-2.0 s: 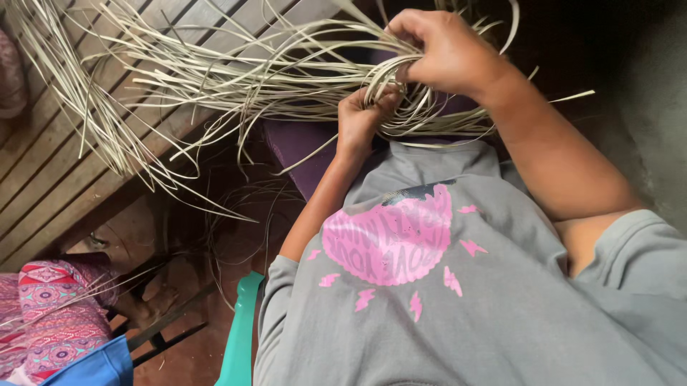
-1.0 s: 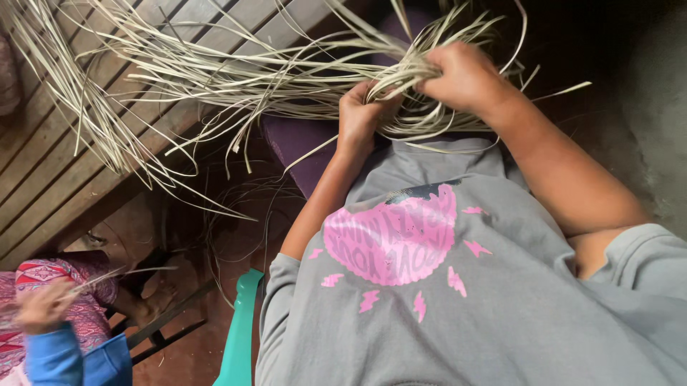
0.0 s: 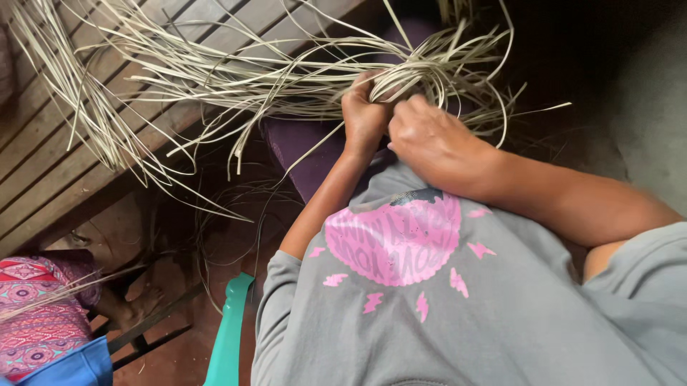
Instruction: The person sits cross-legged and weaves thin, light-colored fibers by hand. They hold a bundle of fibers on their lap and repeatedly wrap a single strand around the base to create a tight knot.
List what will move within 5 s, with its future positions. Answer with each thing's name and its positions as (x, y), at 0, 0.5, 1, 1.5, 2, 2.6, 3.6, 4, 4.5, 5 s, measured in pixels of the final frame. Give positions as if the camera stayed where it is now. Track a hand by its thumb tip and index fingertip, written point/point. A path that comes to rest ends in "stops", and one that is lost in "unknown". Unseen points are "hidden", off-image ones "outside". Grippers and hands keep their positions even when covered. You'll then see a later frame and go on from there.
bundle of pale fibers with a woven base: (406, 84) (392, 89) (397, 93) (382, 107) (366, 74) (320, 97) (317, 104) (321, 114) (323, 114) (313, 113)
left hand: (401, 91)/(392, 76) (374, 12)/(366, 4) unknown
right hand: (392, 148)/(407, 138) (410, 138)/(412, 129) (430, 127)/(432, 124) (401, 141)/(400, 138) (389, 106)/(391, 116) (341, 121)/(336, 128) (343, 102)/(336, 94) (340, 112)/(340, 113) (330, 108)/(329, 107) (334, 101)/(336, 108)

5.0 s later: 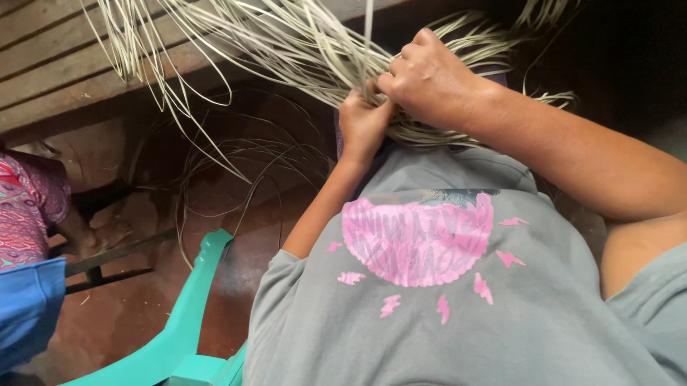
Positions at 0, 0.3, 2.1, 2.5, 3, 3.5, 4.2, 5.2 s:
bundle of pale fibers with a woven base: (376, 88) (377, 87) (397, 79) (389, 85) (392, 86) (383, 88) (394, 85) (402, 85)
left hand: (398, 93)/(387, 100) (361, 85)/(333, 95) (405, 105)/(390, 85) (395, 95)/(374, 82) (390, 83)/(391, 83) (389, 88)/(389, 84) (395, 80)/(396, 85) (401, 90)/(399, 43)
right hand: (401, 81)/(402, 89) (405, 61)/(411, 70) (608, 57)/(601, 56) (418, 88)/(415, 72) (412, 71)/(414, 76) (382, 75)/(381, 96) (434, 61)/(422, 53) (412, 75)/(420, 74)

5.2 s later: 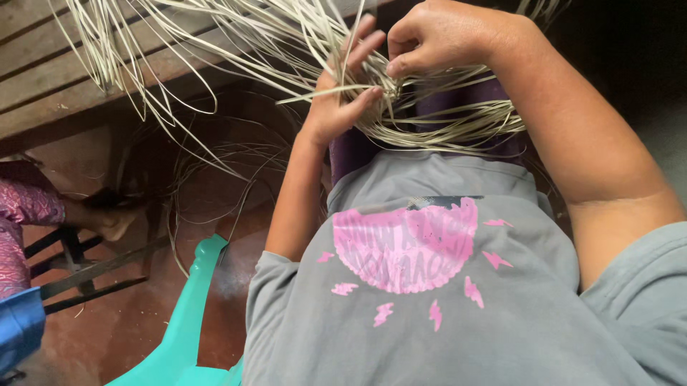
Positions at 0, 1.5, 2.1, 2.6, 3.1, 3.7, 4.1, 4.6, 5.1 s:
bundle of pale fibers with a woven base: (384, 84) (372, 88) (370, 93) (357, 101) (343, 116) (347, 117) (348, 113) (349, 120) (353, 121)
left hand: (383, 89)/(379, 40) (366, 73)/(363, 66) (359, 163)/(339, 173) (305, 109)/(311, 103) (319, 129)/(327, 113) (346, 115)/(342, 116) (350, 117)/(348, 112) (353, 120)/(349, 120) (351, 121)/(346, 118)
right hand: (394, 73)/(402, 72) (521, 147)/(535, 86) (388, 76)/(387, 73) (372, 92)/(379, 80) (352, 101)/(355, 99) (350, 100)/(342, 104) (339, 107)/(338, 109) (334, 107)/(332, 103) (368, 120)/(362, 102)

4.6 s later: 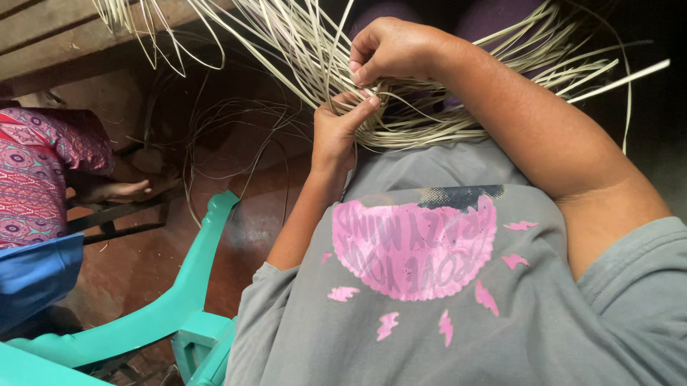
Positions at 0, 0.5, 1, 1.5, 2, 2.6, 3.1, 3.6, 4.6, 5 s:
left hand: (378, 99)/(374, 99) (376, 101)/(371, 97) (367, 94)/(363, 94) (377, 103)/(368, 95) (376, 105)/(368, 97) (378, 107)/(369, 98) (372, 104)/(364, 96) (366, 100)/(358, 94) (360, 98)/(353, 92) (360, 100)/(353, 94)
right hand: (358, 81)/(356, 76) (395, 101)/(391, 79) (401, 128)/(393, 127) (376, 66)/(383, 69) (357, 63)/(382, 71) (355, 59)/(370, 61) (366, 44)/(375, 43) (405, 74)/(403, 64) (388, 144)/(396, 138) (388, 63)/(371, 73)

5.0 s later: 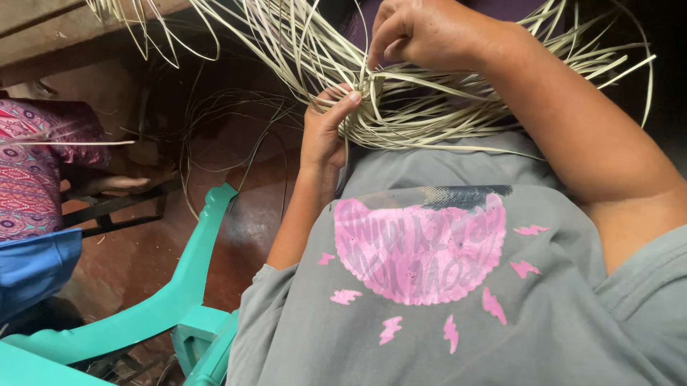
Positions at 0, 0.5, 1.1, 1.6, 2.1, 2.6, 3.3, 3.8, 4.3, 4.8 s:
bundle of pale fibers with a woven base: (365, 90) (365, 88) (369, 91) (371, 89) (372, 91) (371, 93) (375, 90) stops
left hand: (360, 96)/(352, 89) (360, 96)/(353, 89) (364, 97)/(356, 89) (365, 96)/(358, 89) (366, 96)/(358, 89) (367, 97)/(359, 90) (363, 87)/(367, 91) (371, 82)/(355, 103) (381, 97)/(377, 93) (377, 100)/(367, 95)
right hand: (389, 57)/(371, 68) (376, 65)/(374, 67) (379, 78)/(370, 76) (380, 66)/(380, 70) (391, 61)/(385, 47) (387, 71)/(373, 80) (386, 68)/(385, 73) (396, 74)/(405, 75) (396, 65)/(393, 74) (395, 53)/(391, 60)

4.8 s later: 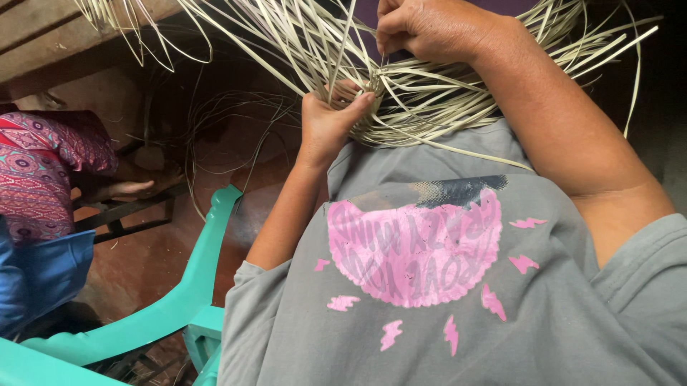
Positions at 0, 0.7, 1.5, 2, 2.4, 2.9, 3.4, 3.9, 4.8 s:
bundle of pale fibers with a woven base: (374, 88) (369, 96) (354, 96) (351, 92) (351, 90) (350, 90) (352, 92) (364, 88) (373, 81)
left hand: (371, 96)/(360, 91) (365, 101)/(363, 91) (335, 99)/(335, 91) (334, 98)/(329, 93) (332, 97)/(328, 92) (331, 98)/(326, 90) (347, 105)/(346, 96) (356, 90)/(350, 81) (368, 85)/(368, 74)
right hand: (387, 48)/(384, 55) (391, 27)/(383, 34) (373, 67)/(362, 61) (374, 71)/(360, 69) (384, 60)/(369, 68) (369, 66)/(371, 69) (364, 49)/(347, 65) (365, 6)/(366, 34) outside

